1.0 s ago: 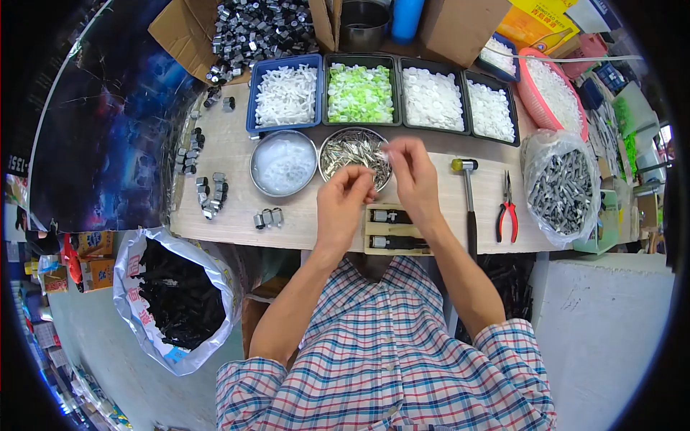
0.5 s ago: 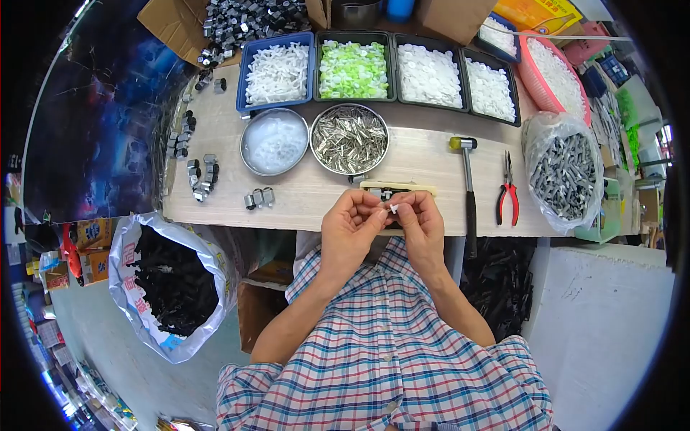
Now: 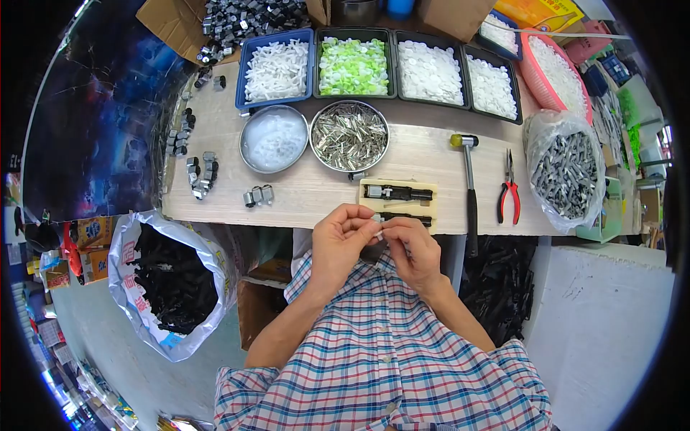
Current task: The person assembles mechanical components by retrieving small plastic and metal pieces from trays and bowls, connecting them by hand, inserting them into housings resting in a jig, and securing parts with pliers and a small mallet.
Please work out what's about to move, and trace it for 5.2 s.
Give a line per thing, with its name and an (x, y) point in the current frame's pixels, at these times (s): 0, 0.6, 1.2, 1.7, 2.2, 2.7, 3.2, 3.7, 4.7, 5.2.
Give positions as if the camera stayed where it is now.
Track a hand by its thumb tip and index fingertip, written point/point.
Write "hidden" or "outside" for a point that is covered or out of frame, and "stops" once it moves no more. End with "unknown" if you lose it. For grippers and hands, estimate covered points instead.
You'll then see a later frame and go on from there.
small white plastic piece: hidden hidden hidden hidden hidden (392, 216) (389, 230) (391, 229) (391, 192) (388, 191)
left hand: (373, 222)/(372, 213) (372, 234)/(375, 227) (380, 243)/(384, 231) (381, 242)/(386, 232) (382, 241)/(386, 231) (386, 223)/(385, 224) (381, 229)/(379, 227) (388, 217)/(388, 218) (393, 227)/(395, 214) (390, 220)/(394, 211)
right hand: (387, 237)/(387, 232) (399, 226)/(399, 219) (397, 221)/(397, 214) (425, 152)/(426, 143) (431, 88)/(430, 83) (398, 219)/(396, 213) (394, 234)/(394, 225) (398, 233)/(402, 226) (402, 198)/(404, 194) (438, 90)/(435, 84)

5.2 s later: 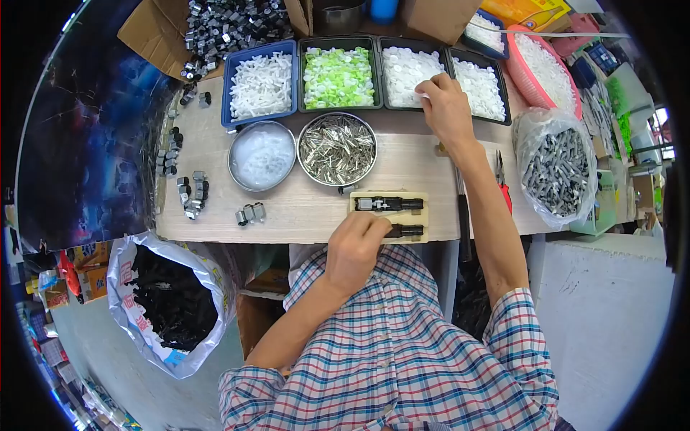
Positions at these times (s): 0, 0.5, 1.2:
right hand: (425, 97)/(421, 91) (397, 181)/(397, 178) (390, 234)/(389, 229)

